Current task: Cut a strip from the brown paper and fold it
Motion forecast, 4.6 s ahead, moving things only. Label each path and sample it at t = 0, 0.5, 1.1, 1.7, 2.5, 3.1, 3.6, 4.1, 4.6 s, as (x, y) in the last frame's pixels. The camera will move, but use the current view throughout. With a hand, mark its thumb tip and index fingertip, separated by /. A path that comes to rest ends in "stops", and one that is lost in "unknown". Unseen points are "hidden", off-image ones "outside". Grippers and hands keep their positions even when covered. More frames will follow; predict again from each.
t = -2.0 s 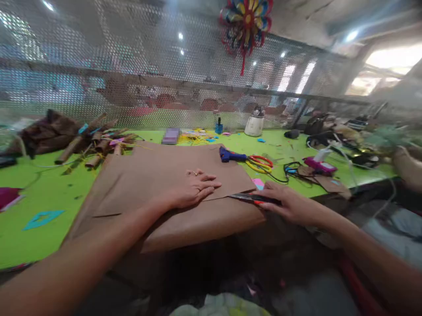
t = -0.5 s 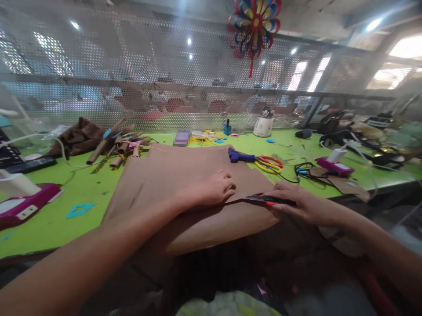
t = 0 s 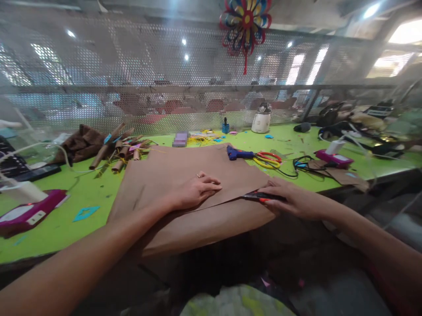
black and red cutter: (262, 197) (257, 202) (245, 205) (232, 209) (234, 209) (233, 212) (226, 214) (219, 216) (207, 223)
left hand: (216, 192)/(223, 190) (215, 192)/(223, 190) (216, 192)/(224, 190) (217, 192)/(225, 191) (229, 190)/(232, 191) (198, 200)/(206, 194) stops
right hand: (267, 203)/(255, 197) (264, 207)/(251, 201) (251, 211)/(241, 204) (238, 216)/(233, 213) (238, 215)/(236, 213) (239, 217)/(230, 210) (232, 220)/(225, 215) (225, 223)/(220, 219) (214, 230)/(209, 224)

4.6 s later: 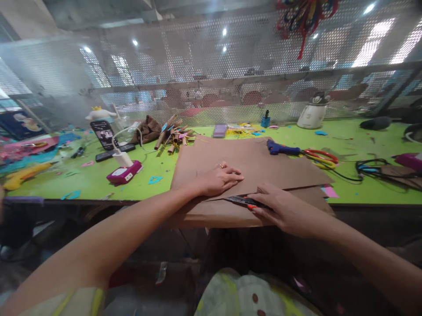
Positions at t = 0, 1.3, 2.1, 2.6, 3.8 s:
black and red cutter: (246, 203) (228, 206) (221, 207) (220, 207) (306, 165)
right hand: (254, 209)/(246, 204) (237, 214)/(228, 209) (231, 214)/(221, 208) (230, 215)/(224, 212) (309, 175)/(298, 163)

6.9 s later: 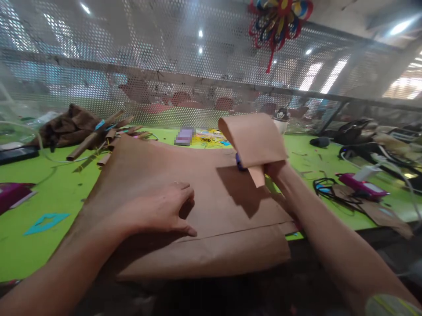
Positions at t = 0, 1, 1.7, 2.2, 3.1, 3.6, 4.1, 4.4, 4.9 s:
brown paper strip: (254, 140) (239, 142) (233, 151) (226, 176) (214, 160) (191, 180) (205, 186) (204, 188) (189, 169)
left hand: (197, 232)/(189, 209) (187, 203)/(174, 210) (187, 206)/(178, 207) (186, 204)/(183, 203) unknown
right hand: (262, 139)/(260, 143) (265, 146)/(267, 147) (251, 151)/(249, 153) (243, 157)/(241, 161) (228, 165)/(222, 167) (194, 204)/(200, 204) (216, 182)/(219, 192) (218, 190)/(217, 196) (220, 184)/(214, 179)

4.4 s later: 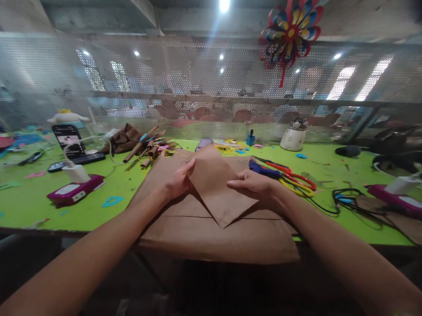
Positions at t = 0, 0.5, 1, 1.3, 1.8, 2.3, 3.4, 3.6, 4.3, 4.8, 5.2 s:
brown paper strip: (218, 185) (207, 169) (194, 167) (209, 160) (214, 160) (205, 202) (223, 213) (224, 212) (223, 232) (225, 228) (219, 226)
right hand: (228, 186)/(229, 193) (231, 182)/(227, 179) (237, 178)/(242, 178) (252, 162)/(252, 162) (258, 157)/(258, 157) (292, 141)/(266, 152) (237, 161)/(236, 166) (235, 164)/(232, 161) (230, 173)/(230, 170) (234, 173)/(232, 171) (234, 176)/(231, 175)

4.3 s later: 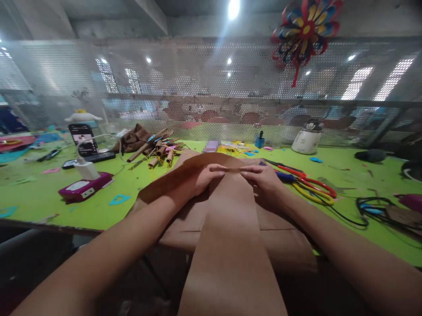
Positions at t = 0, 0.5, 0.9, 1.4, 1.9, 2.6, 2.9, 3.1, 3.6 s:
brown paper strip: (231, 239) (235, 234) (228, 232) (233, 234) (240, 233) (251, 231) (253, 230) (266, 227) (258, 230)
right hand: (240, 175)/(239, 171) (245, 175)/(243, 172) (244, 178)/(242, 177) (243, 181)/(240, 181) (243, 180)/(239, 183) (243, 181)/(235, 175) (242, 182)/(237, 181) stops

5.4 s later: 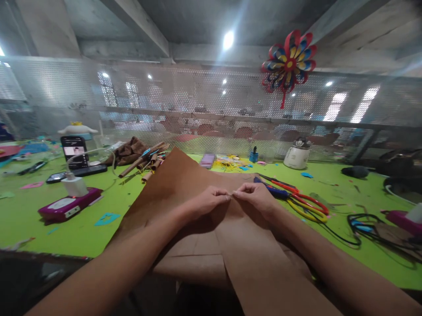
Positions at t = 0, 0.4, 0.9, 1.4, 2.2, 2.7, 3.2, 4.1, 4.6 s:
brown paper strip: (257, 252) (259, 251) (265, 252) (259, 254) (265, 263) (267, 265) (270, 267) (257, 264) (251, 264)
left hand: (233, 200)/(226, 208) (229, 197)/(235, 202) (230, 202)/(232, 208) (231, 199)/(220, 206) (234, 206)/(226, 211) (233, 208)/(226, 212) (235, 210)/(227, 214) (228, 201)/(218, 206) (233, 201)/(221, 209)
right hand: (234, 195)/(238, 198) (240, 188)/(241, 192) (240, 189)/(242, 194) (240, 191)/(244, 194) (239, 201)/(239, 206) (240, 201)/(240, 208) (237, 204)/(240, 210) (251, 196)/(254, 199) (243, 197)/(248, 202)

